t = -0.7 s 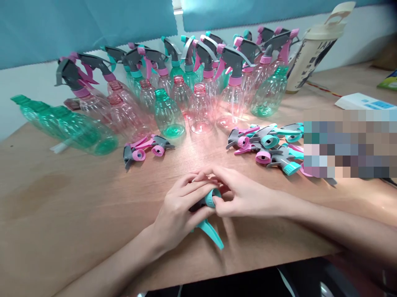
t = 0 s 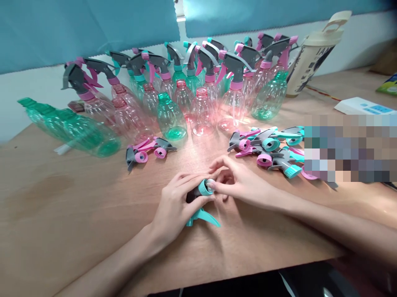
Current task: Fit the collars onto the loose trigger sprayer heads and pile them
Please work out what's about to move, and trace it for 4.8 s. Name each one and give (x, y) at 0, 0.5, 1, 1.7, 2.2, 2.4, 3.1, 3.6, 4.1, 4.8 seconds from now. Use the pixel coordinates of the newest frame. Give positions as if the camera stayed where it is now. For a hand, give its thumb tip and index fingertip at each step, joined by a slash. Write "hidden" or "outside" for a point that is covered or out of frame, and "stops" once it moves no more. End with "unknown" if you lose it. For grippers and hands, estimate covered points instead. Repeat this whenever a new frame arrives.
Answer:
teal and grey trigger sprayer head: (198, 196) (198, 196) (202, 199) (205, 200) (203, 206) (203, 209) (198, 207) (202, 209) (202, 205) (206, 200)
small white gasket disc: (210, 185) (213, 178) (213, 187) (210, 189) (210, 196) (209, 197) (208, 195) (211, 198) (210, 194) (211, 189)
left hand: (213, 197)/(214, 181) (212, 195)/(210, 180) (215, 200)/(214, 182) (216, 202)/(216, 183) (216, 207)/(218, 188) (217, 210)/(217, 189) (218, 212)/(220, 190) (220, 214)/(222, 192) (218, 208)/(219, 196) (219, 200)/(220, 192)
right hand: (210, 188)/(209, 177) (213, 181)/(210, 178) (216, 188)/(213, 184) (220, 179)/(210, 182) (222, 191)/(206, 173) (220, 196)/(202, 174) (219, 197)/(193, 174) (220, 198)/(198, 180) (216, 192)/(214, 193) (245, 194)/(240, 194)

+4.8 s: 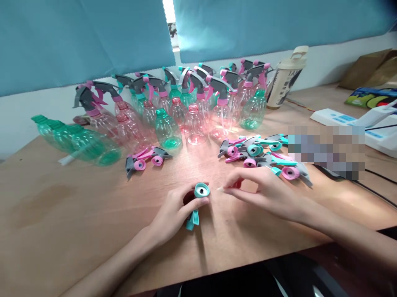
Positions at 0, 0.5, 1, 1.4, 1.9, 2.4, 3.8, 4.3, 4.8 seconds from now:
teal and grey trigger sprayer head: (197, 199) (233, 175) (273, 179) (276, 186) (269, 181) (278, 158) (267, 153) stops
pink and grey trigger sprayer head: (135, 163) (135, 163) (135, 163) (135, 163) (135, 163) (135, 163) (150, 194) (198, 227) (222, 199)
pink and grey trigger sprayer head: (158, 155) (158, 155) (158, 155) (158, 155) (158, 155) (158, 155) (185, 173) (192, 176) (186, 165)
small white gasket disc: (202, 191) (240, 170) (277, 173) hidden hidden hidden hidden hidden hidden
small white gasket disc: hidden hidden hidden hidden hidden hidden hidden (205, 236) (227, 205)
left hand: (209, 200)/(211, 194) (252, 181)/(251, 166) (291, 188)/(291, 163) (285, 188)/(289, 175) (276, 179)/(277, 171) (268, 156)/(273, 150) (158, 206)/(163, 192) (211, 245)/(211, 219) (228, 214)/(231, 196)
right hand: (229, 191)/(225, 192) (283, 200)/(274, 193) (287, 172)/(274, 177) (289, 174)/(283, 192) (275, 171)/(260, 177) (273, 163)/(265, 151) (183, 189)/(174, 179) (204, 189)/(185, 171) (225, 169)/(225, 168)

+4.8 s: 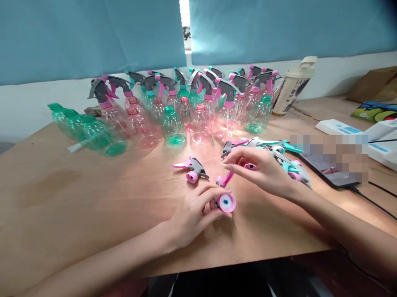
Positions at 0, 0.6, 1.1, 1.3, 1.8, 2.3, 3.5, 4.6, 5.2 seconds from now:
pink and grey trigger sprayer head: (222, 196) (206, 179) (207, 182) stops
small white gasket disc: (226, 202) (211, 184) (212, 187) (214, 189) (216, 189) (216, 189) hidden (216, 186) (216, 186)
left hand: (226, 210)/(231, 194) (212, 191)/(213, 177) (213, 194)/(215, 180) (216, 197)/(219, 180) (219, 200)/(223, 187) (219, 198)/(226, 183) (220, 195)/(224, 182) (216, 193)/(222, 181) (214, 194)/(220, 180)
right hand: (227, 166)/(227, 166) (221, 187)/(216, 183) (222, 187)/(215, 182) (220, 187)/(217, 176) (218, 193)/(203, 169) (219, 192)/(203, 166) (217, 185)/(202, 172) (215, 191)/(205, 165) (215, 187)/(208, 160)

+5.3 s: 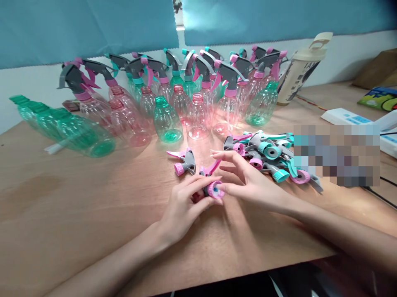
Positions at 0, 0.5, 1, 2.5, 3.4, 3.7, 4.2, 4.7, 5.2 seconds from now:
pink and grey trigger sprayer head: (210, 187) (206, 187) (207, 188) (213, 194) (204, 183) (209, 187) (213, 198) (211, 191) (212, 189)
left hand: (215, 198)/(221, 181) (214, 194)/(214, 185) (212, 195)/(218, 182) (223, 207)/(224, 189) (213, 194)/(214, 180) (214, 198)/(218, 179) (219, 205)/(221, 206) (216, 202)/(221, 187) (216, 199)/(221, 184)
right hand: (218, 188)/(212, 159) (212, 184)/(210, 166) (210, 191)/(201, 169) (220, 205)/(201, 176) (217, 177)/(214, 160) (219, 188)/(218, 172) (223, 194)/(225, 203) (226, 192)/(231, 202) (225, 201)/(234, 209)

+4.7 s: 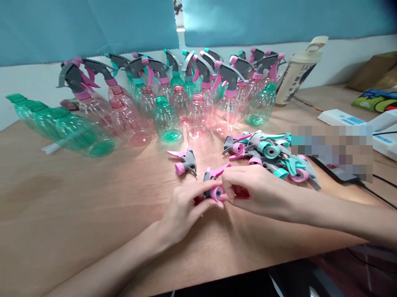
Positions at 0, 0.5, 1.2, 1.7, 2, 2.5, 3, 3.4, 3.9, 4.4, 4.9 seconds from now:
pink and grey trigger sprayer head: (213, 189) (214, 187) (215, 190) (213, 189) (209, 189) (206, 189) (208, 187) (208, 186) (206, 184) (204, 181) (203, 180)
small white gasket disc: (219, 193) (221, 192) (222, 195) (220, 192) (217, 192) hidden hidden hidden (212, 187) (210, 185) (210, 183)
left hand: (218, 200)/(223, 185) (217, 197)/(222, 183) (222, 203)/(225, 187) (218, 199)/(222, 183) (215, 196)/(218, 182) (216, 194)/(217, 181) (213, 192)/(214, 185) (209, 189)/(215, 185) (213, 194)/(215, 183) (212, 192)/(214, 180) (212, 191)/(214, 181)
right hand: (227, 190)/(232, 199) (227, 199)/(236, 206) (231, 195)/(232, 196) (230, 186)/(235, 187) (218, 192)/(225, 187) (213, 186)/(213, 199) (216, 183)/(214, 194) (214, 183)/(211, 193) (213, 187)/(211, 183) (211, 183)/(218, 183) (214, 183)/(209, 184)

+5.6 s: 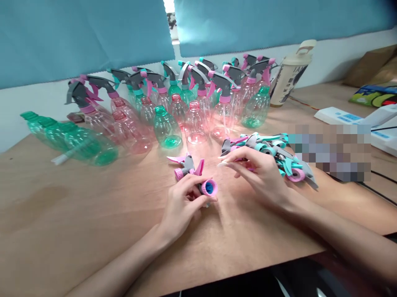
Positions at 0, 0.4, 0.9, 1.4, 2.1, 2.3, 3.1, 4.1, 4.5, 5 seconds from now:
pink and grey trigger sprayer head: (204, 185) (204, 185) (214, 198) (207, 190) (208, 191) (208, 191) (209, 193) (212, 194) (212, 193) (209, 191)
small white gasket disc: (222, 163) (216, 176) (225, 169) (213, 195) (215, 193) (213, 194) (214, 196) (218, 196) hidden hidden
left hand: (213, 196)/(212, 183) (214, 196)/(214, 183) (219, 209)/(224, 193) (218, 202)/(217, 191) (218, 204)/(219, 187) (219, 204)/(219, 188) (219, 204)/(221, 191) (222, 206)/(226, 194) (220, 204)/(221, 200) (216, 204)/(219, 199)
right hand: (228, 166)/(225, 167) (216, 181)/(216, 176) (222, 170)/(222, 165) (214, 193)/(211, 194) (226, 193)/(218, 178) (226, 193)/(219, 184) (221, 198)/(213, 185) (226, 201)/(223, 204) (222, 195)/(221, 195) (217, 198)/(215, 203)

